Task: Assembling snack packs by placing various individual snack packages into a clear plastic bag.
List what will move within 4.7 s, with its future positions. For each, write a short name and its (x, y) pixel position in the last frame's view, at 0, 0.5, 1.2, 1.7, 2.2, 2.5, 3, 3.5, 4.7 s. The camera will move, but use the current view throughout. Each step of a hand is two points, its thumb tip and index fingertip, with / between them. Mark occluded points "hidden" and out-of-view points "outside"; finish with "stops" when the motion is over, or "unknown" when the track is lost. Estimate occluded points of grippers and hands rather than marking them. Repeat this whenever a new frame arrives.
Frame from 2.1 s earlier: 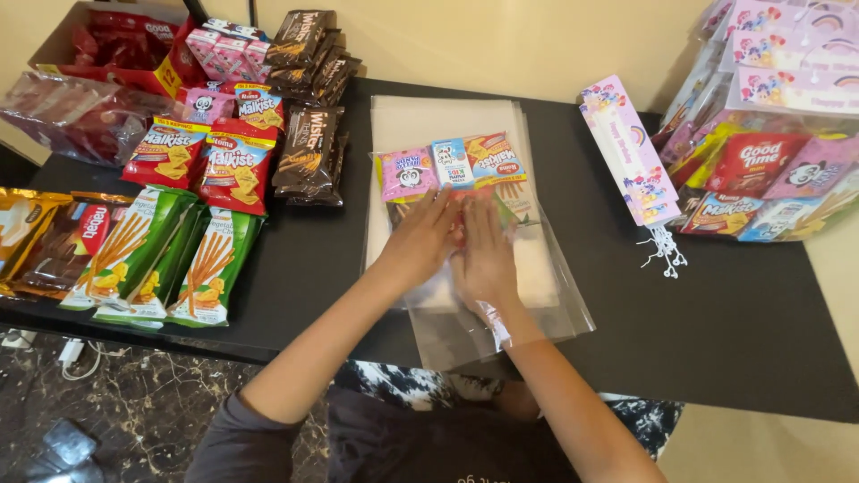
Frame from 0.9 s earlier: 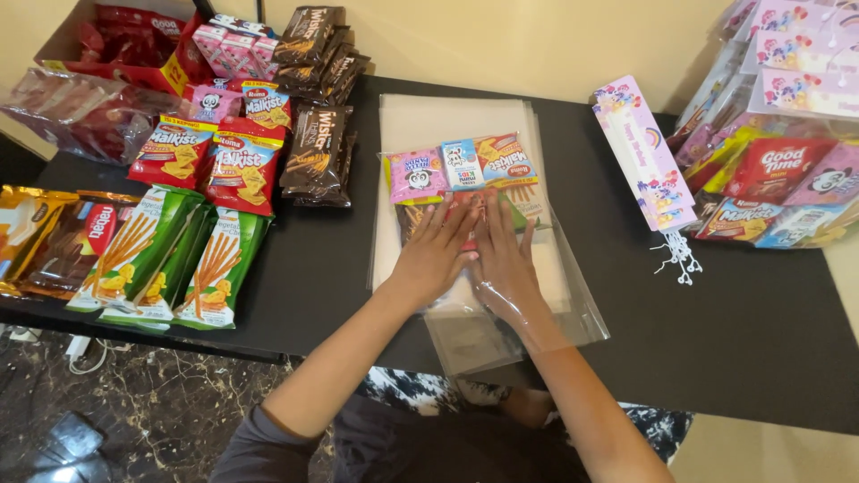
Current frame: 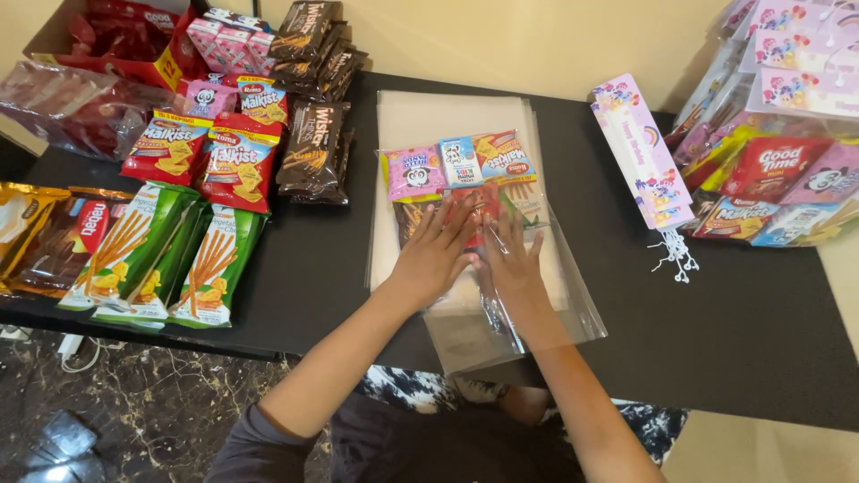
clear plastic bag filled with snack packets: (483, 241) (484, 242) (486, 244) (486, 241) (482, 249) (491, 247) (521, 198) (536, 166) (509, 70)
left hand: (481, 257)/(479, 216) (481, 258)/(481, 218) (471, 254)/(479, 235) (539, 234)/(558, 223) (550, 232)/(551, 232) (560, 220)/(558, 228) (574, 131)/(570, 136) (563, 69)/(560, 73) (406, 36)/(407, 48)
right hand: (475, 260)/(482, 220) (474, 277)/(486, 237) (524, 341)/(532, 299) (541, 400)/(534, 388) (386, 383)/(374, 364) (377, 334)/(359, 334) (457, 282)/(460, 272) (511, 202)/(509, 205) (619, 65)/(630, 52)

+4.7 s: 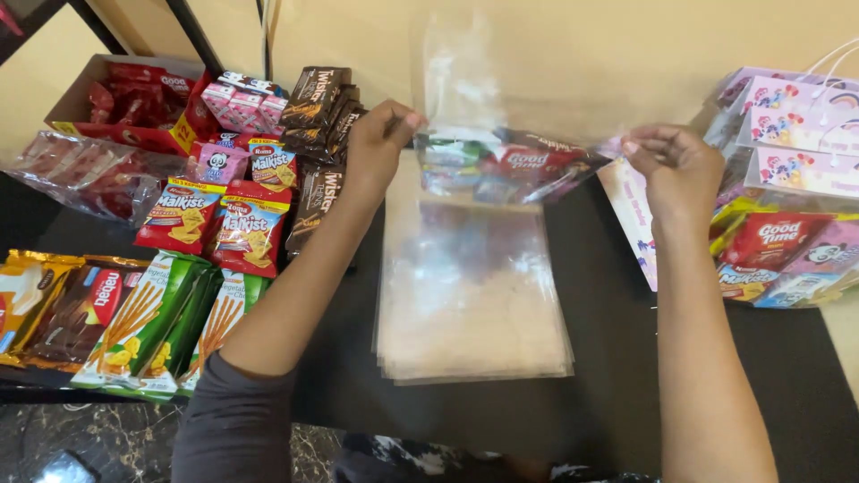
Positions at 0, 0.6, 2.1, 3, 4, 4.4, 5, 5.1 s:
clear plastic bag filled with snack packets: (517, 150) (505, 297) stops
left hand: (418, 119)/(419, 128) (410, 305)/(416, 313) (479, 402)/(485, 410) (501, 417)/(498, 424) (502, 423)/(501, 431) stops
right hand: (623, 148)/(633, 137) (582, 317)/(578, 307) (519, 439)/(510, 417) (464, 339)/(485, 297) (485, 344)/(496, 304) (478, 330)/(491, 293) (479, 341)/(492, 307) (474, 340)/(487, 305)

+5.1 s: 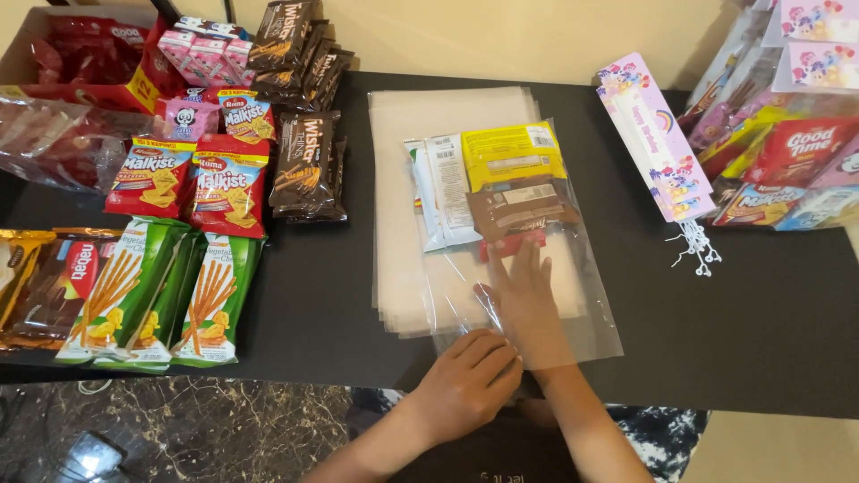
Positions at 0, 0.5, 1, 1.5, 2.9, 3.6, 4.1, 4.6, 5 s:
clear plastic bag filled with snack packets: (510, 237) (511, 240) (506, 247) (505, 251) (499, 240) (496, 236) (495, 242) (493, 250) (489, 252)
left hand: (514, 362)/(516, 367) (514, 365)/(515, 367) (412, 321)/(432, 301) (410, 312)/(460, 271) (487, 271)/(489, 262) (477, 310)/(500, 277) (477, 310)/(498, 275) (432, 320)/(451, 293) (395, 331)/(436, 300)
right hand: (480, 285)/(491, 246) (471, 290)/(490, 246) (550, 404)/(533, 364) (594, 278)/(591, 257) (535, 267)/(529, 257) (556, 302)/(538, 279) (558, 308)/(544, 274) (585, 322)/(567, 288) (598, 334)/(568, 307)

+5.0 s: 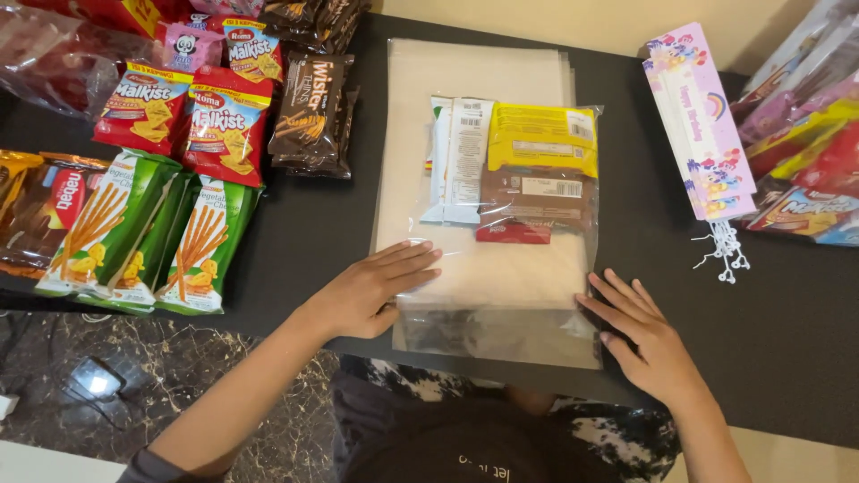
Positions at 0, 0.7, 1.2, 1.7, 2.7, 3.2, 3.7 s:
clear plastic bag filled with snack packets: (503, 228) (508, 218) (510, 213) (512, 210) stops
left hand: (393, 300)/(440, 273) (423, 291)/(445, 282) (421, 285)/(435, 278) (417, 292)/(427, 287) (420, 287)/(404, 289) (469, 337)/(495, 304) (491, 352)/(494, 302)
right hand: (607, 329)/(579, 297) (602, 325)/(582, 301) (603, 331)/(588, 320) (604, 322)/(595, 316) (599, 316)/(596, 306) (596, 312)/(592, 300) (596, 310)/(593, 296)

